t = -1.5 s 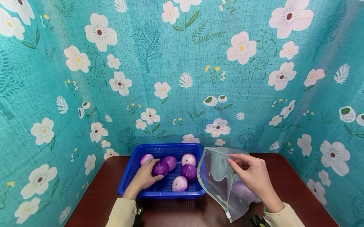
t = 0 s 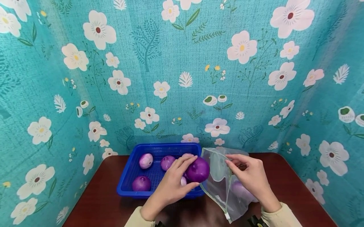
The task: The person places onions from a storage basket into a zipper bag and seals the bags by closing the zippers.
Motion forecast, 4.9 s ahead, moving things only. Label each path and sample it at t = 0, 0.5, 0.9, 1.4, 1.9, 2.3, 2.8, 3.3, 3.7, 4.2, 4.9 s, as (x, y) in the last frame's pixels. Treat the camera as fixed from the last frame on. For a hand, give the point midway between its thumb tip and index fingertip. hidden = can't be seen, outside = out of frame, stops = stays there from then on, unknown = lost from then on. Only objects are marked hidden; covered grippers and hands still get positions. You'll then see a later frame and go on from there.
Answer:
dark purple onion: (198, 170) (207, 176) (226, 188) stops
large white and purple onion: (183, 182) (183, 182) (183, 182) (183, 182) (183, 182) (180, 183) (180, 183) (180, 183) (181, 183) (182, 184) (182, 173)
left hand: (202, 171) (211, 178) (208, 177) (204, 175) (187, 175) (185, 179) (186, 183) (186, 183) (185, 184) (185, 185) (186, 173)

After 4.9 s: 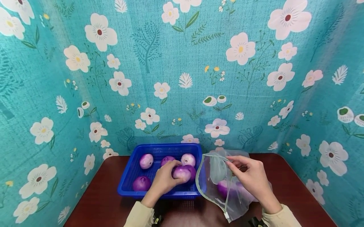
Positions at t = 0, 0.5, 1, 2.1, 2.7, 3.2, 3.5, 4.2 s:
large white and purple onion: (182, 173) (194, 168) (207, 178) (217, 192) stops
left hand: (186, 173) (198, 169) (212, 179) (200, 169) (193, 174) (192, 179) (192, 181) (193, 174)

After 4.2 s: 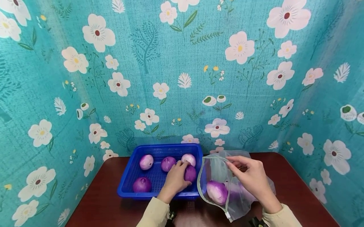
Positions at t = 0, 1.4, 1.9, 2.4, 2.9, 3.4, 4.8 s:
dark purple onion: (189, 174) (207, 176) (213, 174) hidden hidden hidden hidden
left hand: (193, 175) (212, 178) (215, 176) (210, 174) (209, 178) (203, 173) (193, 160)

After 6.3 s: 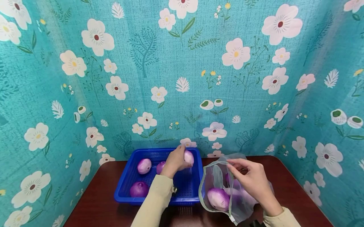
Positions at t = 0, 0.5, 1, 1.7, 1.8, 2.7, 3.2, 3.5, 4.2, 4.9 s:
white and purple onion: (187, 159) (192, 153) (203, 178) (217, 179) (226, 182) stops
left hand: (192, 155) (198, 152) (209, 178) (214, 180) (213, 181) (192, 166) (172, 155) (170, 159) (171, 169) (170, 168)

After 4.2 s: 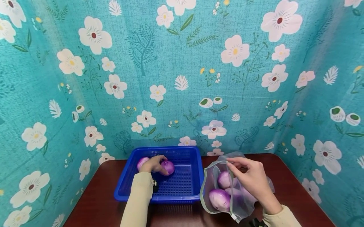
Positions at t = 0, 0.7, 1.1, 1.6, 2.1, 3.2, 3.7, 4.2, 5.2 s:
round purple onion: (167, 168) (166, 167) (171, 158) (182, 170) (201, 188) (218, 183) (226, 184) stops
left hand: (170, 168) (170, 166) (175, 160) (186, 171) (205, 188) (219, 186) (220, 184) (205, 179) (149, 152)

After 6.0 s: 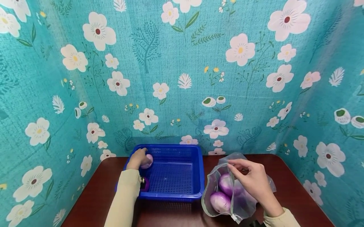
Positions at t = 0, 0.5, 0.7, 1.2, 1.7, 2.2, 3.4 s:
small white and purple onion: (146, 161) (149, 161) (149, 160) (152, 154) (168, 157) (193, 178) (222, 181)
left hand: (151, 156) (153, 160) (153, 159) (156, 153) (174, 157) (198, 178) (226, 184)

